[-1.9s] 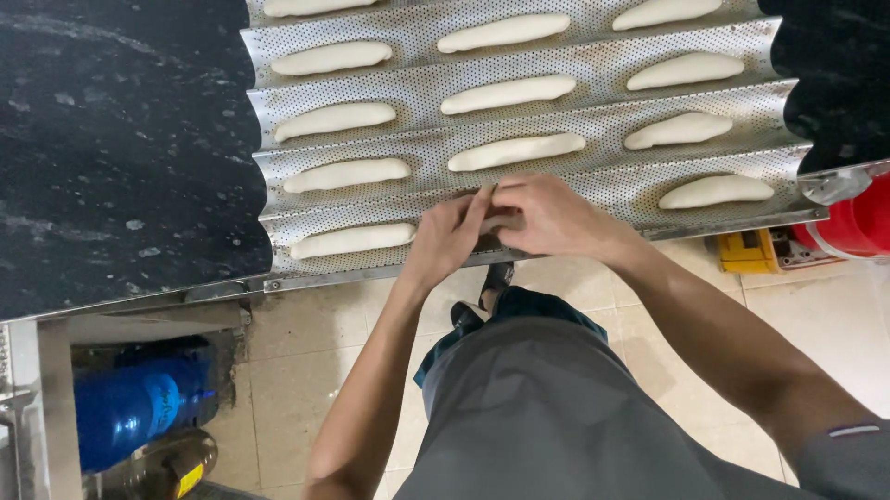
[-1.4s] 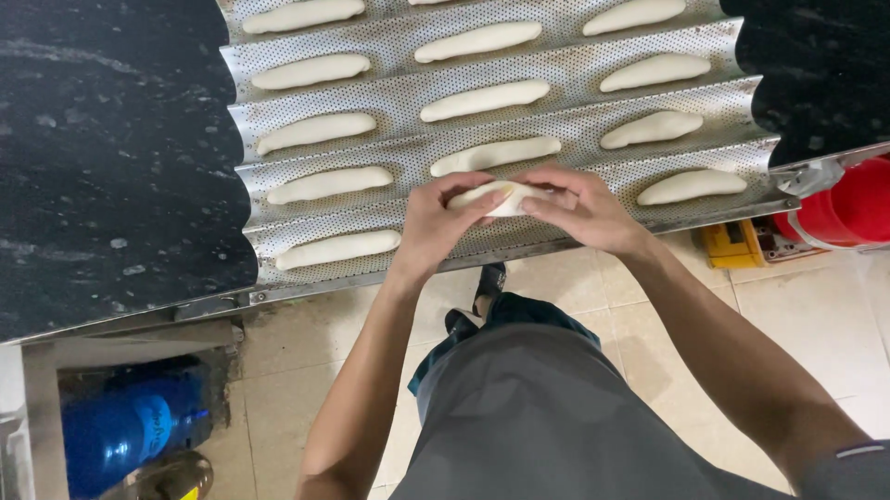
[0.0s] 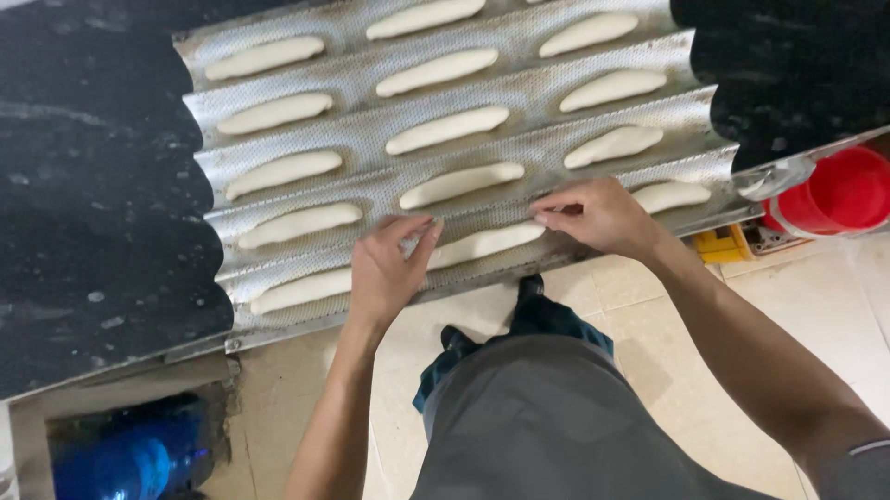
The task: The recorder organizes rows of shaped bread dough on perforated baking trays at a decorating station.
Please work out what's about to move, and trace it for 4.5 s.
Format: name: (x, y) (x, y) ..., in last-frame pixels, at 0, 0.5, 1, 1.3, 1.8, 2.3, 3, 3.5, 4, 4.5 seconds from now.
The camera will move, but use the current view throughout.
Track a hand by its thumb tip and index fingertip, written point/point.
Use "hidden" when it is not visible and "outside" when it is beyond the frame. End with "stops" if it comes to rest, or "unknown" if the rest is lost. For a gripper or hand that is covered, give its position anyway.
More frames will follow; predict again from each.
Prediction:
shaped dough roll: (588, 33) (588, 33) (588, 33) (588, 33) (588, 33) (588, 33) (588, 33) (590, 26) (596, 8) (596, 17)
left hand: (437, 229)/(427, 217) (512, 15)/(508, 7) outside outside outside (513, 1)/outside outside (577, 19)/(573, 39) (564, 12)/(553, 22) (535, 44)/(519, 42)
right hand: (540, 220)/(535, 206) outside outside outside outside outside (583, 10)/outside (595, 44)/(587, 15) (628, 14)/(615, 6) (641, 20)/(639, 4)

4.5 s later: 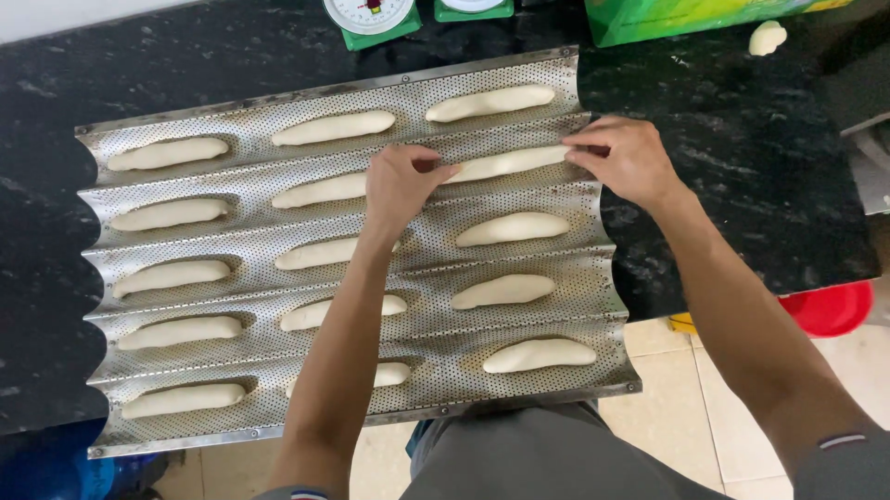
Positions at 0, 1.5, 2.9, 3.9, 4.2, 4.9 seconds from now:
shaped dough roll: (508, 162) (493, 189) stops
shaped dough roll: (513, 228) (525, 223) (510, 283) stops
shaped dough roll: (503, 290) (503, 290) (543, 271) (526, 278) (524, 279) (506, 287)
left hand: (456, 169)/(444, 160) (499, 217)/(500, 204) (523, 238)/(524, 261) (466, 271)/(472, 259) (468, 280)/(454, 269) (455, 291)/(445, 278)
right hand: (568, 155)/(567, 139) (556, 215)/(549, 196) (534, 283)/(535, 262) (579, 267)/(577, 247) (580, 272)/(579, 252) (564, 279)/(560, 264)

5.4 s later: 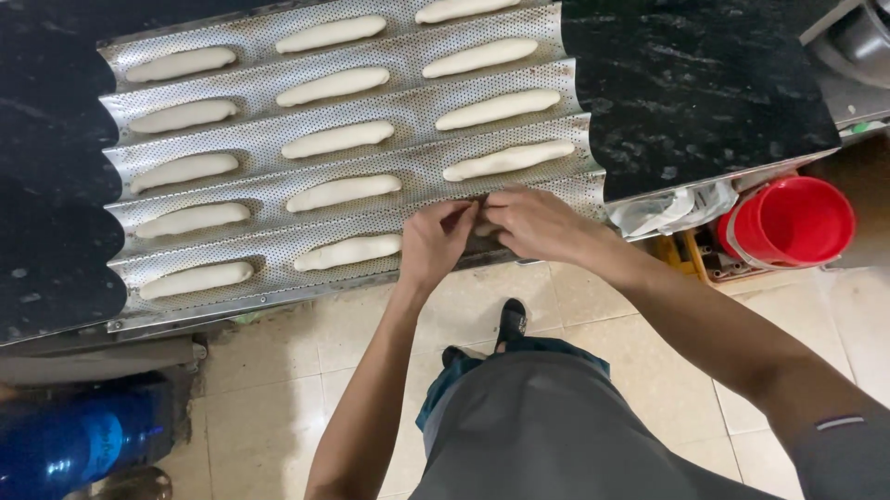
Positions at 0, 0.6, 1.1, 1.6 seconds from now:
shaped dough roll: (519, 224) (487, 224) (487, 213) (498, 217)
left hand: (473, 209)/(468, 202) (490, 223)/(487, 212) (470, 203)/(474, 192) (447, 223)/(443, 213)
right hand: (499, 239)/(478, 228) (504, 235)/(498, 209) (510, 206)/(506, 186) (542, 214)/(540, 193)

